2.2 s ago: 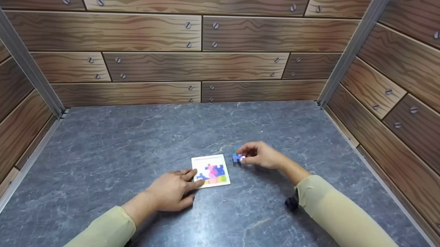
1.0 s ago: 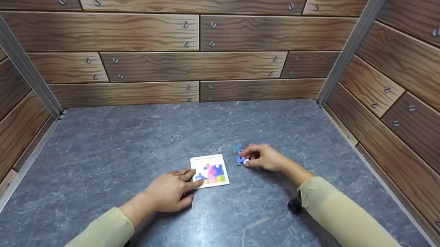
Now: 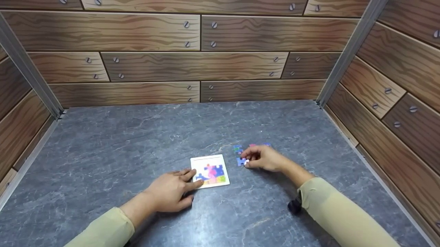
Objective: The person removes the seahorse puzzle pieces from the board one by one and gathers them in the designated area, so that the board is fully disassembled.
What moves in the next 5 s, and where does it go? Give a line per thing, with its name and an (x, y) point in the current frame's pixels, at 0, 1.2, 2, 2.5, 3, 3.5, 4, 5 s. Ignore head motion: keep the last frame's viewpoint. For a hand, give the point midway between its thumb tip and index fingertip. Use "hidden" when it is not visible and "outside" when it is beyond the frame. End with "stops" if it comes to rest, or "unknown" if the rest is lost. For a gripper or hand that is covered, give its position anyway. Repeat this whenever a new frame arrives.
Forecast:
right hand: (249, 164) (249, 162) (224, 165) (217, 169) stops

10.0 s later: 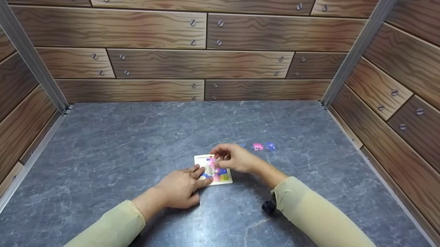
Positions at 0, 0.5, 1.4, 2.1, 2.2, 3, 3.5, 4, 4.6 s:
pink seahorse body puzzle piece: (214, 163) (225, 158) (249, 156) (261, 156) (262, 157) (262, 160) stops
right hand: (220, 163) (231, 159) (255, 156) (267, 158) stops

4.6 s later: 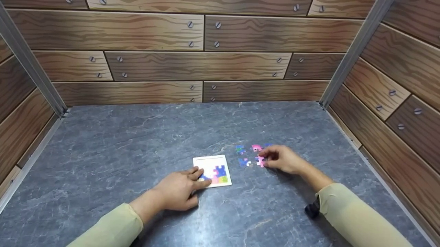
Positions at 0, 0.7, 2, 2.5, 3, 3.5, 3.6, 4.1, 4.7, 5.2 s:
left hand: (211, 189) (211, 189) (218, 189) stops
right hand: (268, 162) (267, 162) (237, 164) (228, 170) stops

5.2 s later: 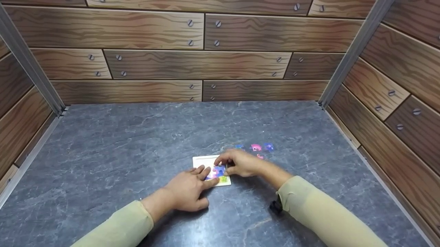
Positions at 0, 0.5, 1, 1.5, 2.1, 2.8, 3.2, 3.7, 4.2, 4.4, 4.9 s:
dark blue puzzle piece with pink tab: (219, 170) (219, 170) (219, 170) (219, 167) (227, 160) (249, 151) (261, 151) (269, 153) (271, 155) (272, 157) (273, 159)
right hand: (226, 172) (226, 171) (226, 172) (225, 170) (235, 160) (258, 152) (267, 152) (276, 154) (278, 157) stops

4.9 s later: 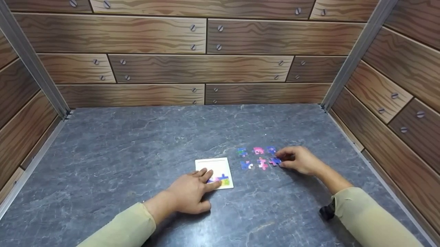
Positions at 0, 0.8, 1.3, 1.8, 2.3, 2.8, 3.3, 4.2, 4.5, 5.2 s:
right hand: (283, 163) (283, 163) (283, 163) (284, 162) (284, 160) (268, 160) (236, 169) (216, 181) stops

